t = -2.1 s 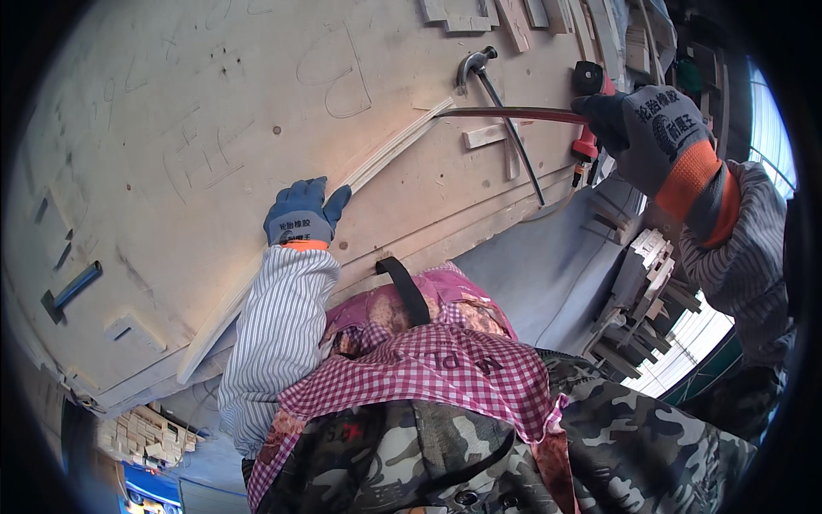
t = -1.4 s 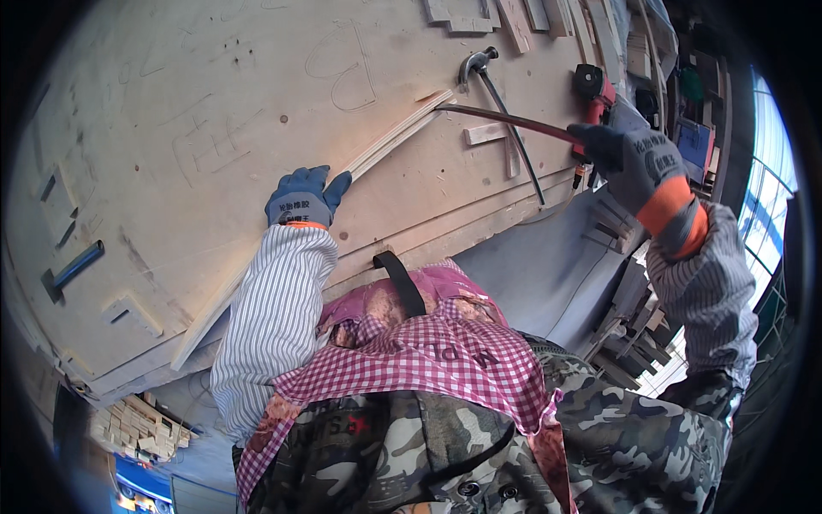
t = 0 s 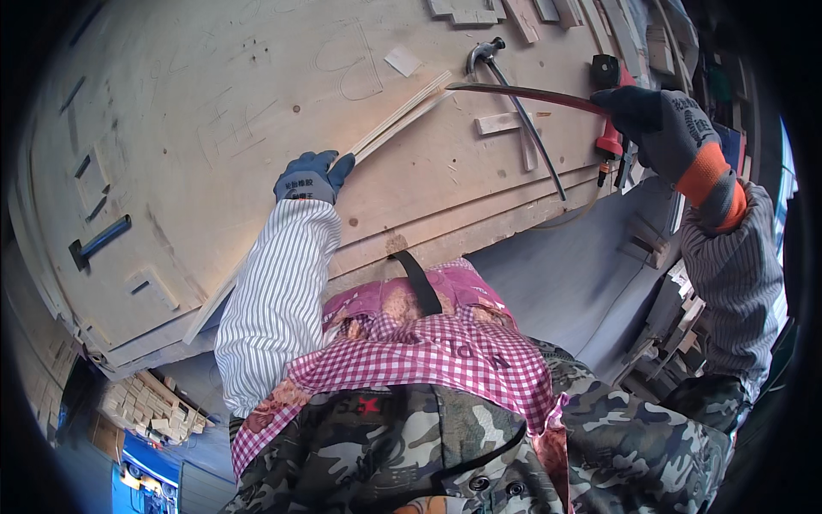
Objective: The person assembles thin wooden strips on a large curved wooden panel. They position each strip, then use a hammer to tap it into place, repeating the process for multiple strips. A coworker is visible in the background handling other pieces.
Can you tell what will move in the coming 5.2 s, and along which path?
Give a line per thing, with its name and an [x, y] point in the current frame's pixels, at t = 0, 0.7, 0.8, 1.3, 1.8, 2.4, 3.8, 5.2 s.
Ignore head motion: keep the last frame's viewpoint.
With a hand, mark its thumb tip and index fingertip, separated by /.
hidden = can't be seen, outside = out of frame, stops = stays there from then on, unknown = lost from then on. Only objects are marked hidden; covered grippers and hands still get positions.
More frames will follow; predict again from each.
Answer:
long joined wooden strips: [339, 168] [348, 169] [347, 165] [319, 187] [301, 199] [299, 201] [320, 191] [318, 178]
red metal pry bar: [539, 94] [498, 115] [498, 106] [480, 103] [389, 161] [392, 163] [418, 164] [414, 135]
left hand: [348, 160]/[327, 155] [353, 163]/[332, 157] [351, 163]/[330, 156] [312, 193]/[285, 166] [279, 238]/[255, 218] [278, 233]/[258, 216] [290, 222]/[271, 212] [285, 211]/[266, 206]
right hand: [626, 115]/[602, 96] [562, 140]/[544, 120] [558, 127]/[543, 111] [553, 84]/[538, 74] [478, 145]/[456, 135] [471, 154]/[459, 143] [505, 176]/[487, 158] [485, 112]/[469, 102]

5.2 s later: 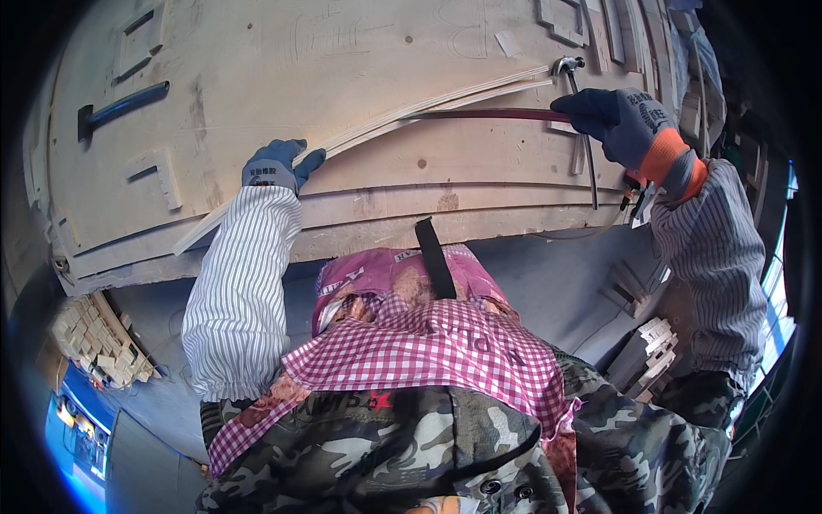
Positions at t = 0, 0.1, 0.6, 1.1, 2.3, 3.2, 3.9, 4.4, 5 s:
long joined wooden strips: [362, 132] [361, 134] [386, 138] [362, 124] [385, 137] [389, 144] [378, 139] [395, 147] [380, 135]
red metal pry bar: [498, 113] [505, 106] [513, 162] [511, 123] [557, 133] [548, 144] [546, 125] [549, 144] [538, 119]
left hand: [319, 154]/[296, 145] [323, 153]/[299, 145] [343, 157]/[317, 145] [329, 145]/[302, 134] [340, 157]/[314, 147] [340, 167]/[314, 155] [337, 160]/[310, 153] [348, 172]/[318, 159] [337, 160]/[311, 151]
right hand: [574, 115]/[559, 102] [571, 105]/[557, 93] [583, 210]/[569, 184] [567, 139]/[556, 124] [639, 179]/[622, 150] [623, 182]/[610, 159] [617, 154]/[605, 139] [625, 171]/[609, 154] [615, 142]/[603, 126]

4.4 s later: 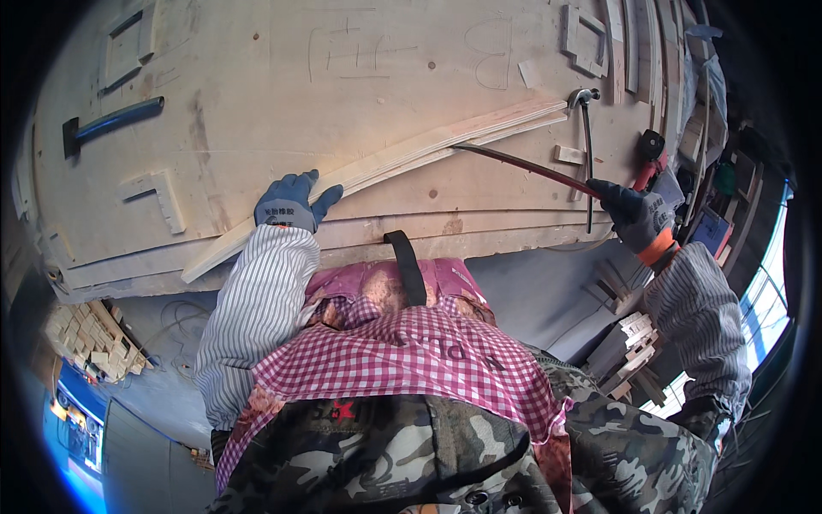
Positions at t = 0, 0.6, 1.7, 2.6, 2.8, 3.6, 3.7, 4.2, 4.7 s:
long joined wooden strips: [383, 163] [369, 152] [334, 158] [335, 162] [335, 163] [333, 166] [333, 167] [345, 170] [350, 166]
red metal pry bar: [536, 168] [525, 150] [422, 178] [440, 169] [441, 165] [450, 160] [450, 158] [449, 156] [450, 196]
left hand: [336, 189]/[307, 173] [326, 178]/[301, 165] [309, 149]/[302, 151] [309, 156]/[302, 159] [308, 157]/[302, 159] [306, 161]/[299, 163] [307, 162]/[300, 164] [318, 179]/[314, 168] [312, 172]/[307, 163]
right hand: [609, 200]/[595, 182] [601, 178]/[591, 160] [529, 207]/[495, 179] [547, 195]/[520, 169] [548, 182]/[521, 159] [563, 185]/[532, 160] [560, 180]/[530, 155] [564, 176]/[540, 151] [531, 249]/[517, 223]

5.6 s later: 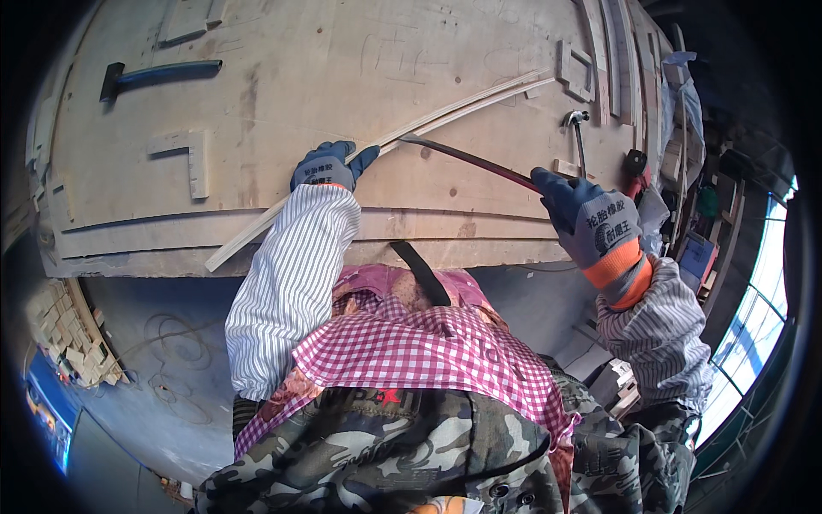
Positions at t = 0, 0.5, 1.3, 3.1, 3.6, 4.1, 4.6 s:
long joined wooden strips: [383, 144] [391, 161] [403, 175] [390, 145] [357, 148] [418, 133] [358, 61]
red metal pry bar: [479, 162] [493, 129] [495, 206] [485, 179] [505, 132] [526, 151] [572, 174]
left hand: [370, 152]/[343, 145] [384, 170]/[355, 163] [375, 198]/[349, 180] [371, 160]/[339, 147] [269, 227]/[243, 207] [323, 279]/[305, 260] [323, 292]/[318, 284]
right hand: [552, 202]/[542, 178] [554, 126]/[542, 121] [595, 244]/[564, 216] [556, 229]/[539, 204] [567, 141]/[554, 126] [586, 169]/[577, 152] [602, 237]/[599, 217]

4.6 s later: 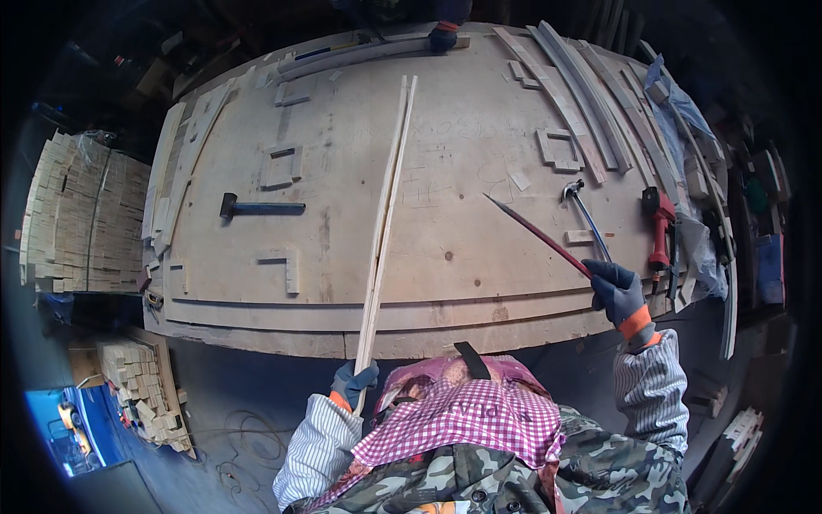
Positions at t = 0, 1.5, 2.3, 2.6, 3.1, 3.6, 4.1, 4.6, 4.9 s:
long joined wooden strips: [387, 206] [396, 266] [391, 272] [388, 273] [382, 281] [387, 287] [390, 288] [392, 281] [393, 281]
red metal pry bar: [546, 239] [549, 269] [506, 274] [498, 257] [482, 238] [493, 237] [493, 241] [499, 227] [503, 259]
left hand: [374, 369]/[374, 366] [419, 271]/[415, 259] [406, 263]/[400, 260] [411, 265]/[403, 265] [417, 269]/[410, 270] [418, 277]/[409, 276] [416, 281]/[408, 278] [422, 273]/[413, 274] [424, 273]/[414, 275]
right hand: [593, 280]/[585, 265] [597, 303]/[589, 288] [565, 295]/[552, 278] [551, 257]/[541, 249] [521, 217]/[519, 221] [536, 206]/[526, 212] [552, 210]/[532, 214] [538, 202]/[537, 204] [560, 263]/[545, 254]

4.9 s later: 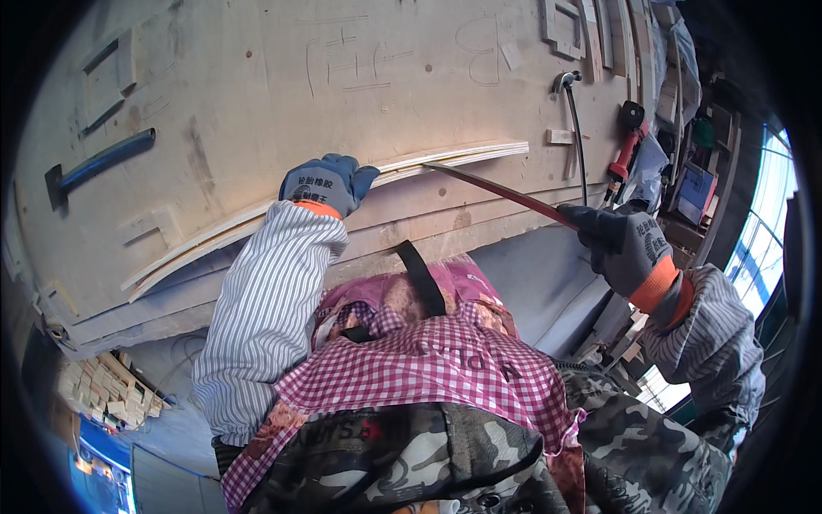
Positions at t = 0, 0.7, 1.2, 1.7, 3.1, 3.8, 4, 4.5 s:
long joined wooden strips: [321, 190] [312, 166] [316, 166] [317, 158] [336, 179] [328, 177] [330, 183] [336, 198]
red metal pry bar: [507, 194] [476, 214] [493, 204] [475, 217] [572, 188] [575, 177] [579, 175] [561, 213]
left hand: [368, 177]/[346, 172] [349, 152]/[331, 144] [356, 155]/[337, 151] [347, 152]/[328, 146] [345, 178]/[325, 167] [336, 174]/[317, 163] [341, 184]/[320, 171] [341, 201]/[323, 184]
right hand: [588, 234]/[569, 210] [523, 280]/[516, 251] [549, 244]/[536, 221] [522, 281]/[514, 250] [631, 232]/[613, 209] [642, 207]/[623, 183] [645, 196]/[626, 177] [621, 270]/[609, 243]

